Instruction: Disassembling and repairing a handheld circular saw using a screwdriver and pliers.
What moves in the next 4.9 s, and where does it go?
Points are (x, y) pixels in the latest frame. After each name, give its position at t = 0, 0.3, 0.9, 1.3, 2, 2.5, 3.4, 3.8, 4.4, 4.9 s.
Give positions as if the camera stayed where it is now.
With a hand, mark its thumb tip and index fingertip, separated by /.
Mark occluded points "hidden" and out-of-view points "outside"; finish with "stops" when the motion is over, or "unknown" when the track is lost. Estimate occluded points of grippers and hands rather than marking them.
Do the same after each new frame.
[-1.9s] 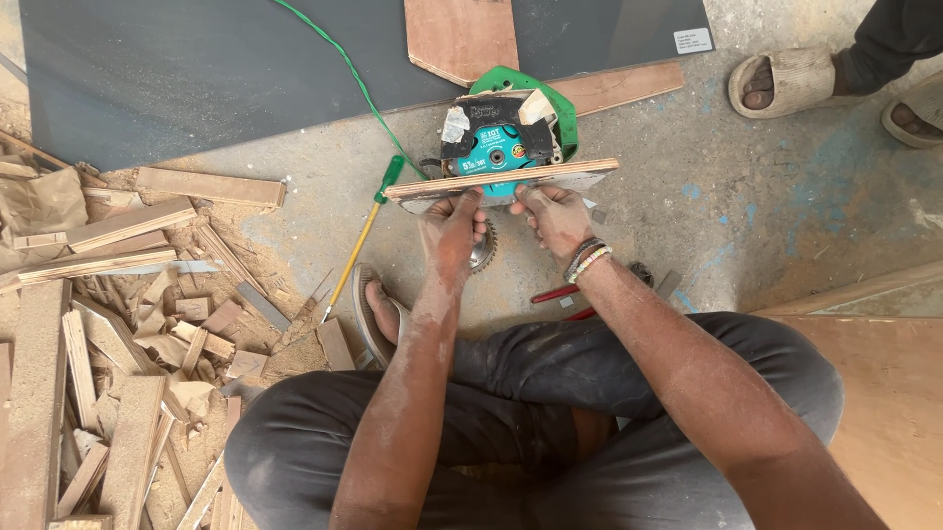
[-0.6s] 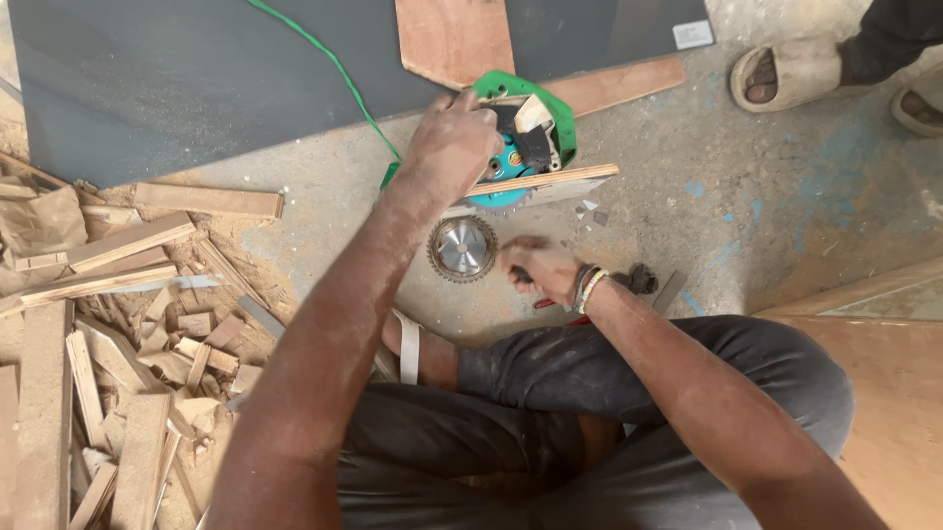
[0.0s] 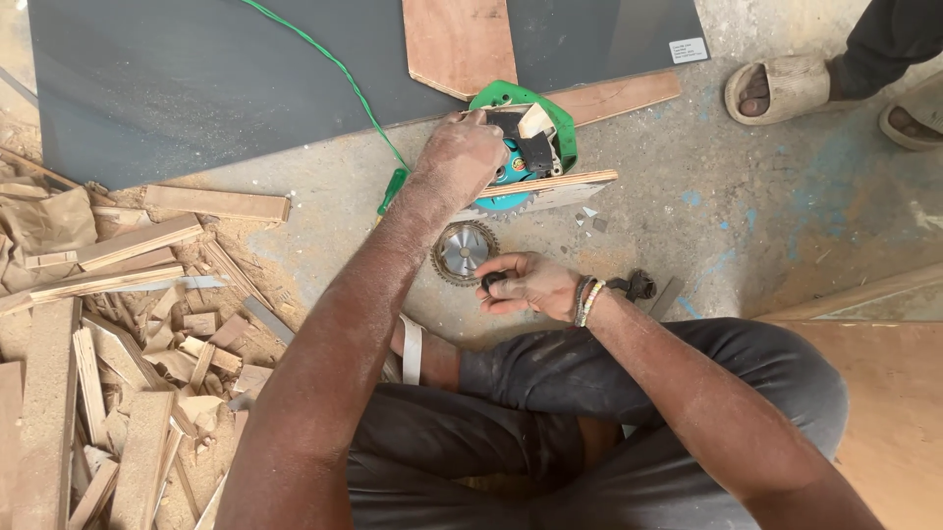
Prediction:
green circular saw with teal blade and plywood base: (519, 150) (509, 157) (509, 157) (509, 157) (509, 157) (494, 165) stops
black round blade flange with bolt: (494, 281) (499, 268) (528, 239) (522, 237) (508, 175) (507, 177) (508, 180) (519, 170) (506, 174) (510, 179)
left hand: (488, 165)/(489, 162) (494, 183)/(490, 173) (519, 231)/(515, 240) (513, 238)/(515, 241) (509, 236)/(512, 234) (497, 218)/(505, 226) (509, 262)/(501, 248) (490, 300)/(475, 238) (463, 289)/(442, 263) (482, 294)/(466, 240)
right hand: (493, 290)/(478, 277) (500, 271)/(487, 262) (529, 263)/(524, 219) (524, 258)/(520, 215) (522, 194)/(495, 166) (518, 194)/(509, 168) (537, 175)/(517, 153) (524, 160)/(522, 153) (508, 171)/(503, 163) (509, 177)/(508, 169)

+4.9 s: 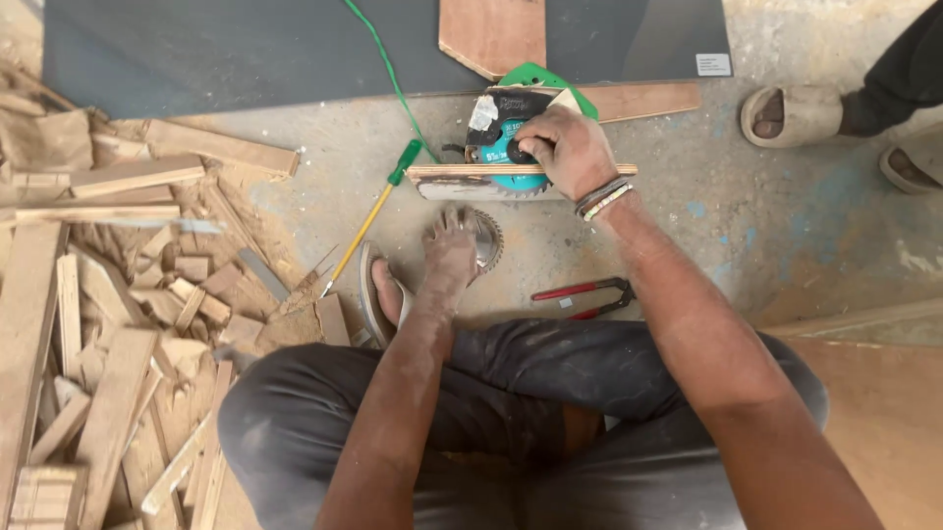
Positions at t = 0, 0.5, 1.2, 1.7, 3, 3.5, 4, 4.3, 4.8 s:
green circular saw with teal blade and plywood base: (519, 137) (519, 137) (519, 137) (519, 137) (519, 137) (519, 137) (499, 136) stops
silver saw blade: (474, 241) (465, 259) outside outside hidden hidden hidden hidden hidden
left hand: (476, 268)/(467, 213) (466, 251)/(447, 227) outside outside outside (513, 194)/(516, 202) (515, 186)/(523, 193) stops
right hand: (521, 147)/(522, 139) (528, 156)/(523, 145) (512, 146)/(515, 133) (531, 106)/(545, 108) (517, 157)/(528, 152) (528, 155)/(521, 147) stops

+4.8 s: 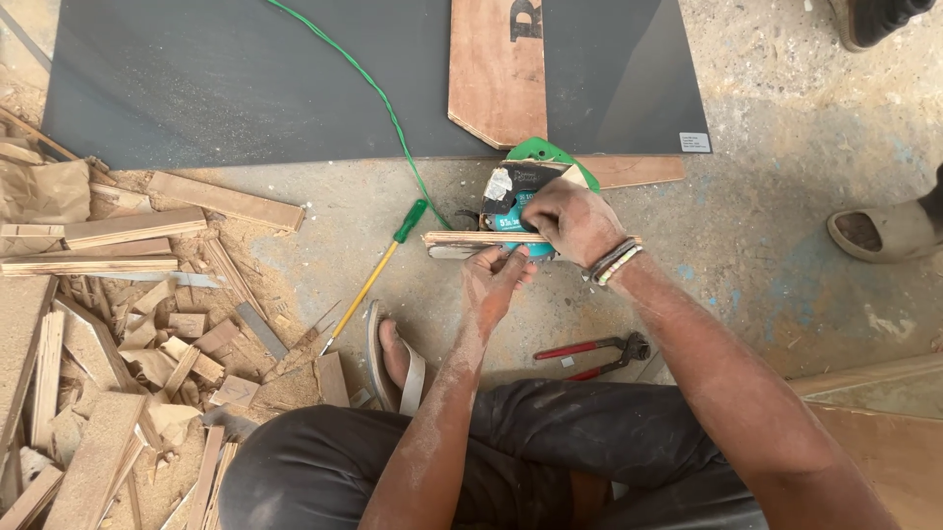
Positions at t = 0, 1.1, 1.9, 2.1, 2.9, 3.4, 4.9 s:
red-handled pincer pliers: (598, 355) (598, 355) (598, 355) (598, 355) (598, 355) (598, 355) (580, 364)
left hand: (525, 250)/(529, 254) (525, 250)/(529, 254) (526, 250)/(530, 256) (527, 250)/(530, 257) (530, 252)/(533, 256) (524, 253)/(528, 260) (386, 249)/(375, 248)
right hand: (535, 224)/(531, 212) (539, 217)/(535, 208) (536, 219)/(537, 211) (536, 220)/(534, 210) (533, 221)/(548, 219) (528, 222)/(549, 219) (582, 370)/(555, 331)

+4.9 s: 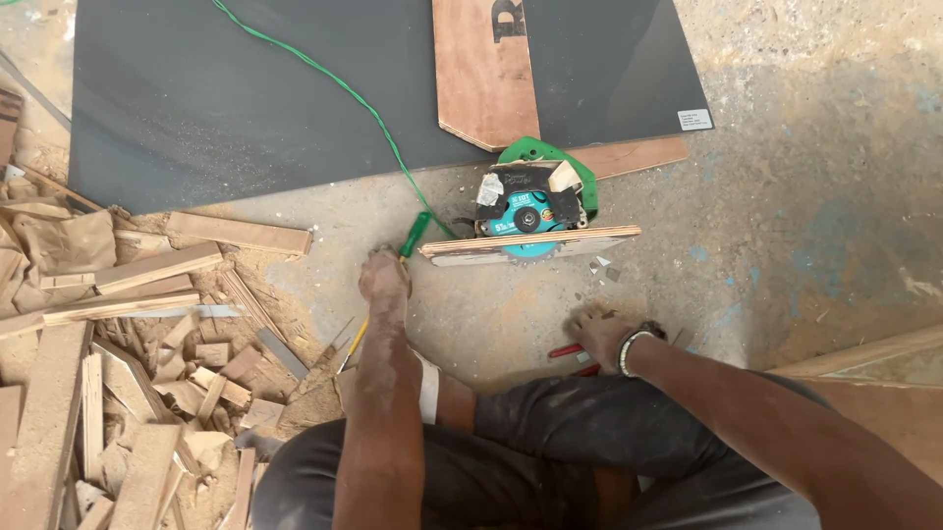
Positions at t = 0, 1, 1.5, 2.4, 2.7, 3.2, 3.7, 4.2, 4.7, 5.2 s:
green circular saw with teal blade and plywood base: (532, 203) (532, 203) (532, 203) (532, 203) (532, 203) (532, 203) (532, 203) (532, 203) (532, 203) (491, 192)
screwdriver with green handle and yellow shaft: (387, 287) (368, 135) (420, 134) (406, 140) (405, 142) (409, 135) (387, 143) (391, 139) (390, 142) (399, 150)
red-handled pincer pliers: (597, 353) (583, 272) (612, 204) (537, 173) (538, 173) (526, 171) (511, 179) (515, 189) (507, 179) (504, 190)
left hand: (394, 254)/(384, 254) (350, 104)/(331, 93) (421, 109)/(401, 108) (420, 124)/(401, 117) (413, 125)/(395, 119) (417, 127)/(401, 120) (401, 138)/(382, 130) (400, 135)/(384, 126) (398, 136)/(382, 127) (408, 144)/(393, 134)
right hand: (601, 359)/(570, 320) (595, 281)/(565, 234) (641, 213)/(642, 132) (549, 209)/(539, 91) (556, 183)/(525, 103) (552, 196)/(512, 90) (548, 206)/(495, 99) (541, 216)/(495, 135) (540, 188)/(489, 132) (535, 199)/(468, 188)

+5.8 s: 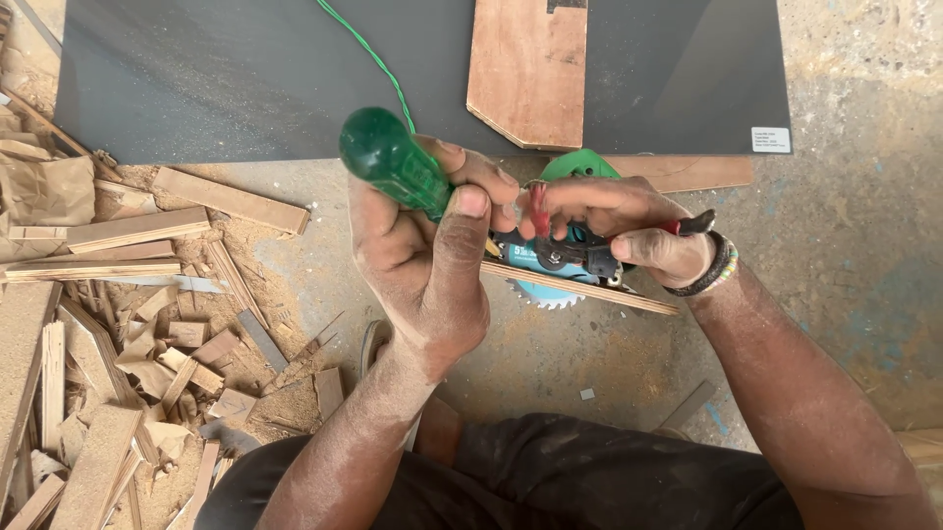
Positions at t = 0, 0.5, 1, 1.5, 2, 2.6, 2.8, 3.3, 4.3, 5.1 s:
green circular saw with teal blade and plywood base: (560, 244) (559, 239) (557, 238) (566, 235) (568, 232) (568, 232) (568, 232) (568, 232) (557, 214) (568, 220)
screwdriver with green handle and yellow shaft: (445, 209) (454, 202) (454, 206) (347, 210) (386, 205) (383, 198) (395, 202) (414, 208) (472, 240) (533, 213)
red-handled pincer pliers: (579, 240) (578, 228) (571, 237) (583, 228) (588, 222) (580, 220) (581, 220) (579, 228) (584, 226) (616, 227)
left hand: (470, 192)/(454, 171) (474, 175)/(458, 159) (474, 180)/(462, 160) (358, 192)/(333, 156) (386, 163)/(404, 156) (365, 161)/(375, 151) (385, 162)/(398, 158) (415, 170)/(428, 163) (519, 253)/(511, 234) (550, 239)/(558, 212)
right hand: (625, 253)/(538, 211) (613, 245)/(540, 190) (607, 213)/(538, 224) (624, 196)/(556, 217) (622, 182)/(557, 187) (621, 182)/(558, 193) (619, 180)/(556, 192) (614, 183)/(551, 201) (612, 255)/(525, 198) (605, 242)/(530, 172)

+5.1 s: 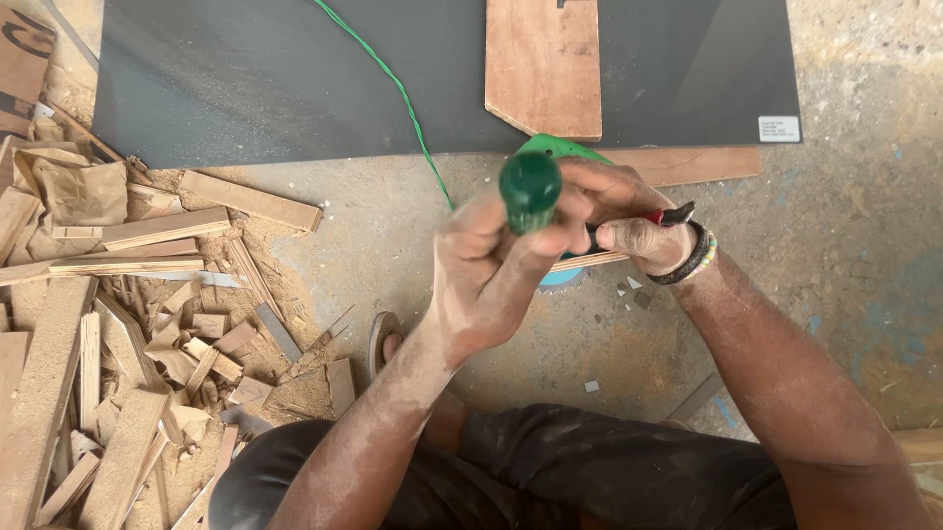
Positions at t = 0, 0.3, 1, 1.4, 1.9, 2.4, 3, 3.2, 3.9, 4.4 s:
green circular saw with teal blade and plywood base: (575, 221) (561, 221) (578, 241) (568, 267) (562, 234) (569, 237) (573, 240) (577, 242) (538, 252) (544, 252)
screwdriver with green handle and yellow shaft: (532, 213) (500, 250) (548, 343) (572, 342) (544, 252) (525, 178) (496, 183) (496, 183) (706, 358) (750, 412)
red-handled pincer pliers: (619, 227) (590, 221) (562, 239) (552, 262) (593, 233) (573, 256) (568, 256) (570, 254) (538, 249) (522, 267)
left hand: (545, 237)/(557, 213) (538, 281)/(551, 237) (545, 328)/(517, 253) (557, 344)/(526, 224) (540, 258)/(543, 235) (550, 235)/(555, 218) (554, 237)/(559, 224) (560, 239)/(563, 227) (420, 236)/(449, 248) (416, 235)/(450, 260)
right hand: (607, 241)/(538, 175) (608, 242)/(532, 192) (591, 231)/(511, 246) (574, 246)/(515, 265) (619, 220)/(573, 196) (596, 310)/(614, 167) (624, 279)/(615, 126) (626, 272)/(577, 137) (622, 275)/(530, 165) (587, 317)/(492, 229)

